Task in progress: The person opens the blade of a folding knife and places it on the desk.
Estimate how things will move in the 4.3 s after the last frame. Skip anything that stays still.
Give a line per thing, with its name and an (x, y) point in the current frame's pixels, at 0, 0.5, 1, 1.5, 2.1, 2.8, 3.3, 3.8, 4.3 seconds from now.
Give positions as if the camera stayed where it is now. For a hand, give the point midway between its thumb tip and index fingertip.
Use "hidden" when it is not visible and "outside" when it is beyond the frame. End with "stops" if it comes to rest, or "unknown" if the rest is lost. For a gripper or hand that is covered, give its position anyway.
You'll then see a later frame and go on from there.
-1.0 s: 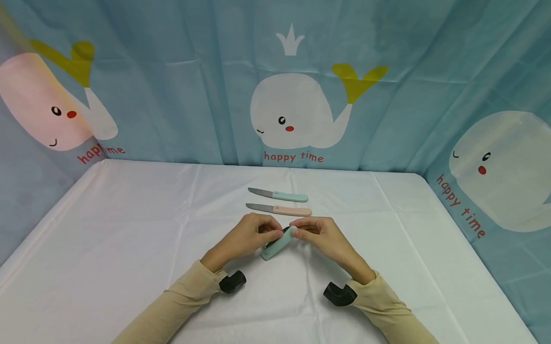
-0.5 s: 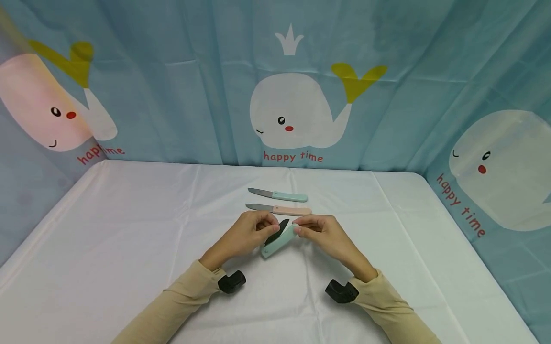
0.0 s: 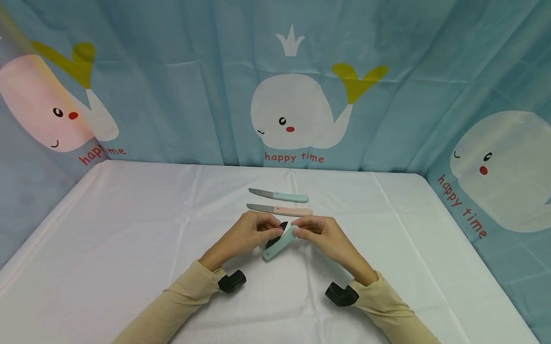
mint green folding knife: (279, 243) (280, 246) (281, 245) (282, 243) (283, 240) (287, 224) (287, 217) (283, 215) (283, 226)
left hand: (277, 234) (277, 238) (274, 234) (271, 229) (270, 229) (260, 215) (252, 212) (244, 214) (244, 222)
right hand: (287, 230) (284, 237) (288, 234) (292, 230) (294, 227) (305, 213) (309, 207) (308, 213) (307, 229)

